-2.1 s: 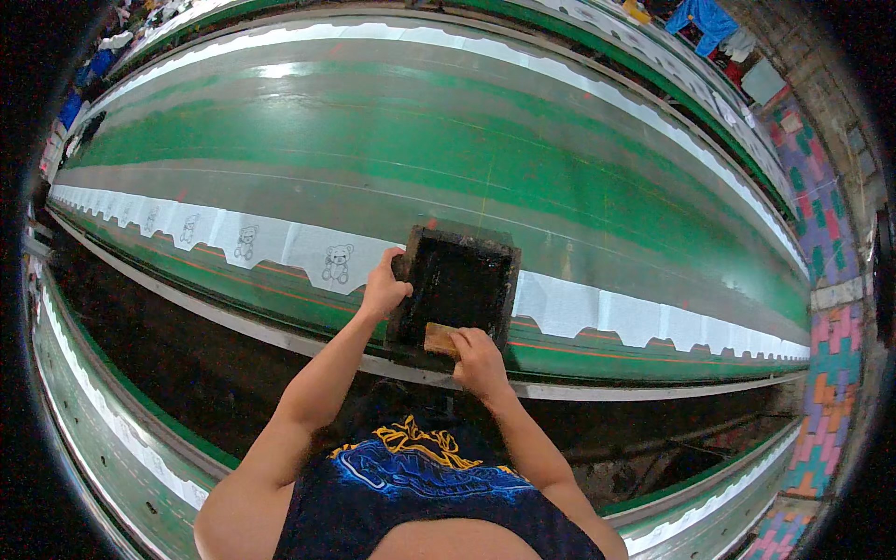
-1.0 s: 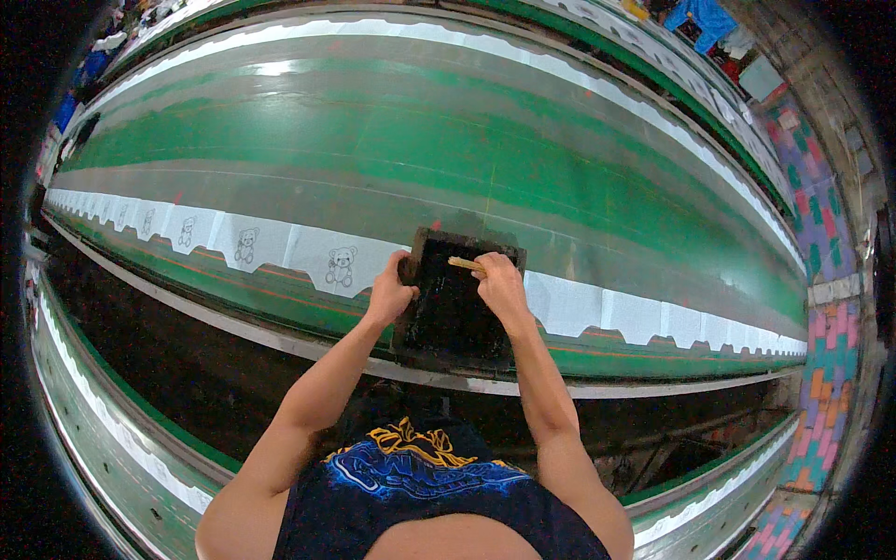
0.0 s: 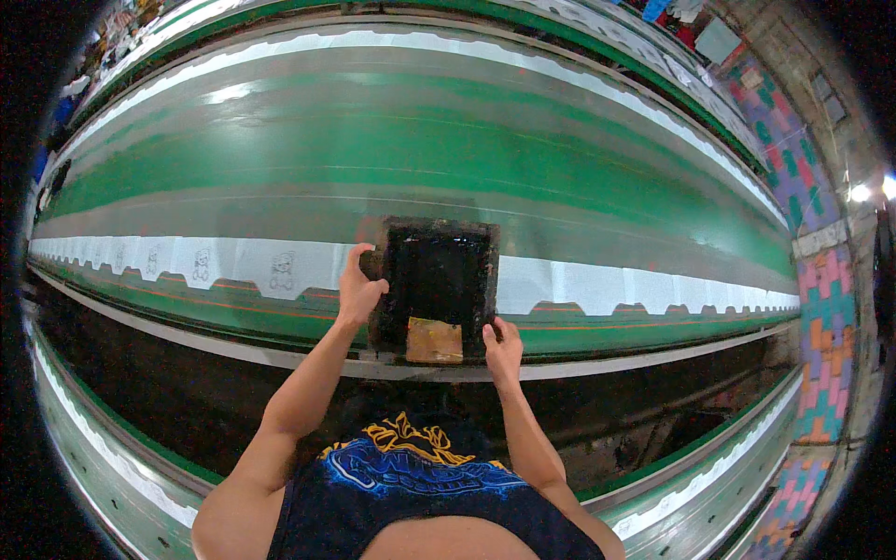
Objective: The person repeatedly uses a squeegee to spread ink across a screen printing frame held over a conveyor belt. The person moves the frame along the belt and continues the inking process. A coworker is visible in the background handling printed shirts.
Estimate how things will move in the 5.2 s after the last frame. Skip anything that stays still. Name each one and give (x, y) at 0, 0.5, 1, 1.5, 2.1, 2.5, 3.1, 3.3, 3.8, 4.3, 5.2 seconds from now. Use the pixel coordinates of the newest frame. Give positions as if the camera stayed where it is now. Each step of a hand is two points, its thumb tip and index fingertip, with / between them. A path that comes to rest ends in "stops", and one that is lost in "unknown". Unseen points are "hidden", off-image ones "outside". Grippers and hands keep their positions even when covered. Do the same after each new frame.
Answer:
black ink-stained screen printing frame: (437, 291) (503, 298) (506, 296) (505, 295) (507, 296) (506, 297) (535, 295) (576, 296) (585, 299) stops
wooden squeegee: (434, 340) (503, 346) (508, 340) (512, 262) (516, 269) (509, 334) (532, 342) (574, 340) (584, 342) (593, 335) (596, 308)
left hand: (385, 282)/(372, 247) (456, 294)/(441, 261) (461, 294)/(447, 260) (461, 294)/(447, 263) (462, 294)/(449, 261) (461, 293)/(448, 260) (488, 291)/(476, 257) (534, 292)/(524, 258) (548, 298)/(540, 266) stops
right hand: (484, 326)/(496, 318) (543, 332)/(550, 325) (522, 359)/(514, 334) (523, 268)/(521, 258) (525, 277)/(524, 267) (523, 348)/(515, 328) (572, 326)/(579, 319) (606, 325)/(611, 319) (614, 327)/(615, 322) (603, 348)/(599, 328) (609, 311)/(606, 305)

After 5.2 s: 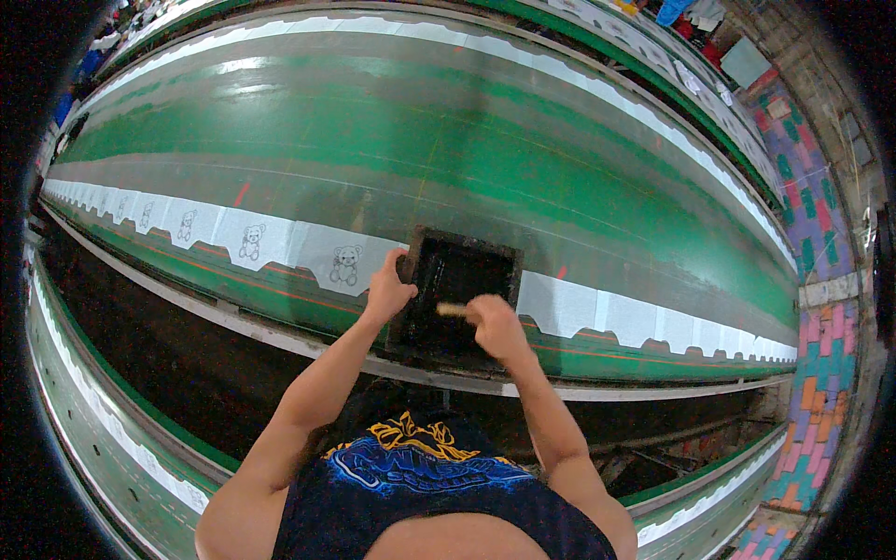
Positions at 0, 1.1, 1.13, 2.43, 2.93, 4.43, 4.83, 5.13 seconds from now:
black ink-stained screen printing frame: (459, 297) (486, 309) (496, 311) (552, 317) (551, 318) (628, 334) stops
wooden squeegee: (458, 309) (477, 361) (486, 363) (560, 342) (554, 344) (621, 375) (620, 368) (629, 333)
left hand: (413, 288)/(403, 252) (435, 296)/(425, 261) (445, 298)/(435, 263) (512, 311)/(504, 277) (512, 311)/(503, 278) (594, 329)/(588, 297) stops
right hand: (476, 317)/(472, 309) (521, 347)/(532, 341) (531, 348)/(540, 343) (571, 345)/(568, 338) (561, 356)/(559, 338) (638, 371)/(649, 355) (631, 382)/(631, 366) (641, 340)/(639, 335)

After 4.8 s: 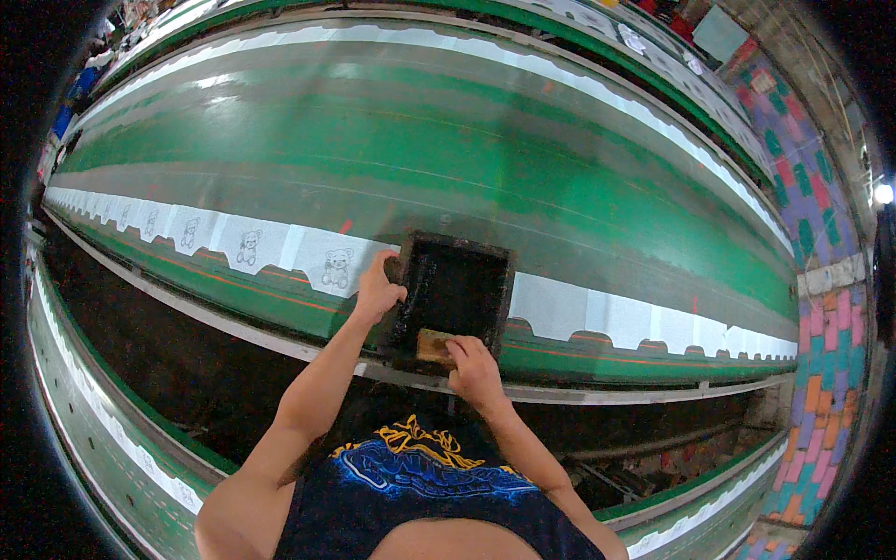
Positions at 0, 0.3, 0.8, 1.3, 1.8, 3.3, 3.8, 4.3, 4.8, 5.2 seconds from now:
black ink-stained screen printing frame: (451, 302) (450, 301) (453, 303) (461, 305) (542, 318) (542, 321) (546, 320) (648, 278) (642, 299) (625, 313)
wooden squeegee: (440, 347) (450, 302) (441, 349) (449, 359) (530, 369) (534, 365) (534, 365) (629, 322) (623, 338) (608, 352)
left hand: (401, 292)/(394, 255) (402, 293)/(394, 256) (404, 296)/(397, 259) (412, 294)/(401, 256) (495, 311)/(483, 274) (501, 313)/(491, 276) (507, 308)/(497, 270) (614, 266)/(607, 228) (611, 288)/(606, 251) (598, 307)/(593, 271)
right hand: (456, 367)/(450, 344) (468, 311)/(464, 304) (455, 365)/(450, 343) (503, 346)/(516, 339) (575, 353)/(583, 345) (548, 381)/(548, 359) (581, 354)/(586, 345) (674, 317)/(675, 309) (666, 332)/(665, 323) (650, 343)/(650, 335)

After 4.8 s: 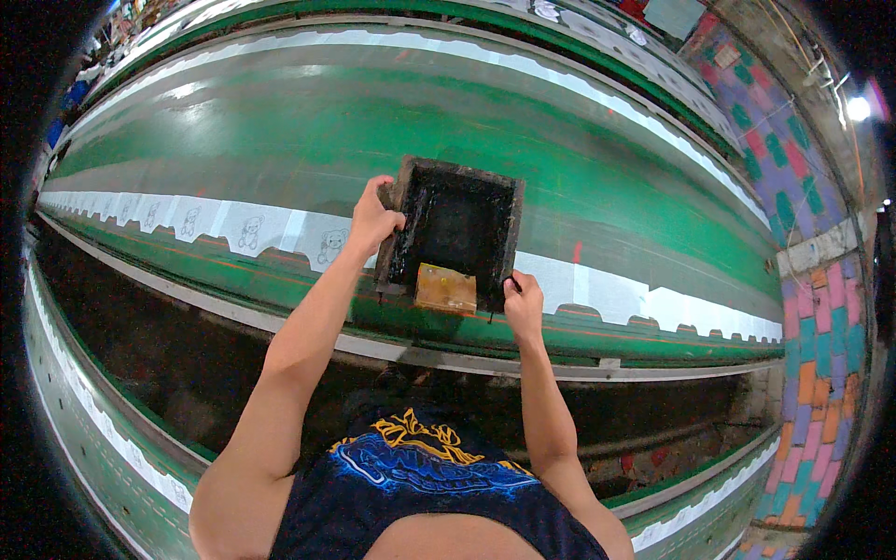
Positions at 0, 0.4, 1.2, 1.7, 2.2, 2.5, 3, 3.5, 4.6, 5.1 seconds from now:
black ink-stained screen printing frame: (452, 235) (442, 256) (435, 278) (436, 275) (435, 276) (432, 276) (434, 281) (453, 290) (545, 253) (538, 255)
wooden squeegee: (447, 288) (438, 308) (430, 326) (431, 318) (440, 251) (433, 294) (433, 326) (455, 338) (540, 302) (535, 302)
left hand: (399, 221)/(388, 180) (393, 246)/(383, 206) (388, 265)/(380, 228) (391, 265)/(379, 231) (390, 266)/(379, 234) (388, 268)/(378, 235) (389, 266)/(377, 231) (404, 277)/(392, 241) (496, 241)/(485, 201) (493, 240)/(482, 202)
right hand: (507, 281)/(509, 271) (495, 298)/(500, 290) (480, 318)/(491, 306) (445, 336)/(436, 314) (454, 261)/(450, 255) (448, 303)/(440, 285) (473, 325)/(489, 313) (498, 331)/(508, 327) (587, 298)/(586, 289) (582, 298)/(581, 290)

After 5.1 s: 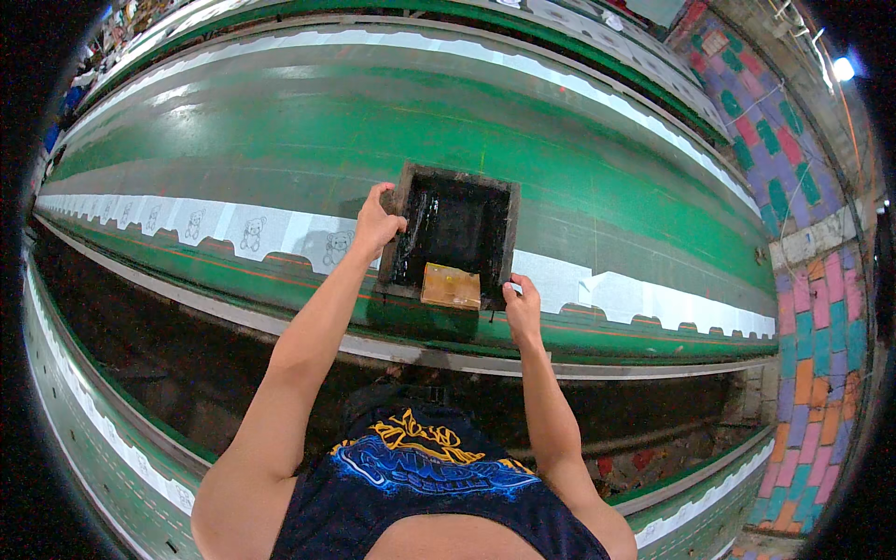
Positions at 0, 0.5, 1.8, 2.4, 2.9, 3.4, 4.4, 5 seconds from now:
black ink-stained screen printing frame: (452, 237) (455, 245) (445, 278) (443, 278) (447, 280) (534, 243) (540, 293) (534, 294)
wooden squeegee: (451, 287) (453, 294) (442, 314) (448, 264) (442, 326) (530, 291) (533, 340) (540, 338)
left hand: (402, 222)/(391, 184) (404, 230)/(394, 191) (399, 268)/(388, 232) (399, 269)/(388, 233) (397, 269)/(387, 231) (481, 232)/(469, 192) (497, 285)/(487, 248) (492, 286)/(482, 250)
right hand: (507, 283)/(508, 275) (502, 293)/(508, 285) (453, 333)/(445, 313) (460, 275)/(456, 266) (484, 322)/(495, 308) (579, 287)/(581, 276) (575, 334)/(577, 321) (555, 347)/(560, 325)

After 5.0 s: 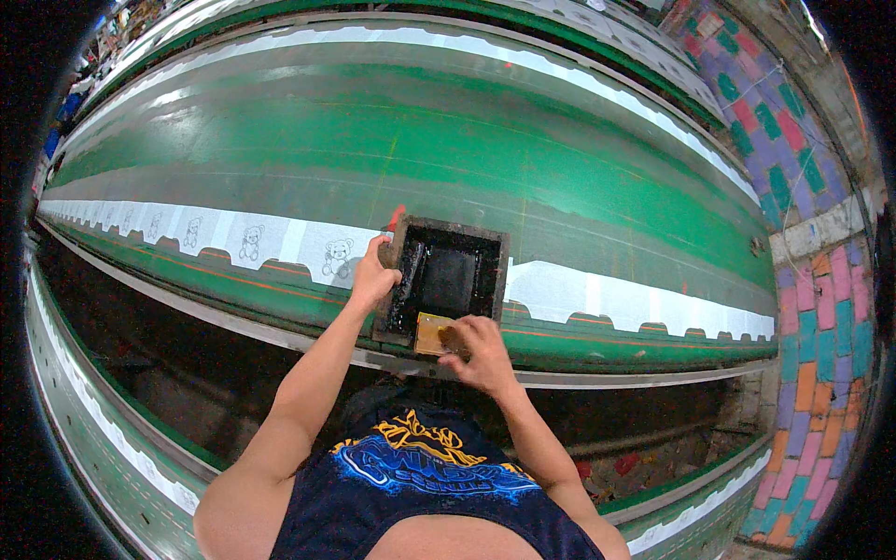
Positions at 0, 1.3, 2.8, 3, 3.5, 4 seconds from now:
black ink-stained screen printing frame: (445, 286) (447, 290) (545, 300) stops
wooden squeegee: (441, 335) (443, 341) (544, 350) (538, 352) (540, 351) (543, 339)
left hand: (396, 278)/(386, 240) (398, 277)/(386, 239) (500, 288)/(490, 251) (493, 293)/(484, 257) (497, 292)/(487, 256) (503, 298)/(490, 259)
right hand: (459, 346)/(462, 321) (473, 341)/(482, 321) (586, 333)/(587, 321) (581, 339)/(582, 327) (580, 339)/(583, 328) (554, 351)/(552, 338)

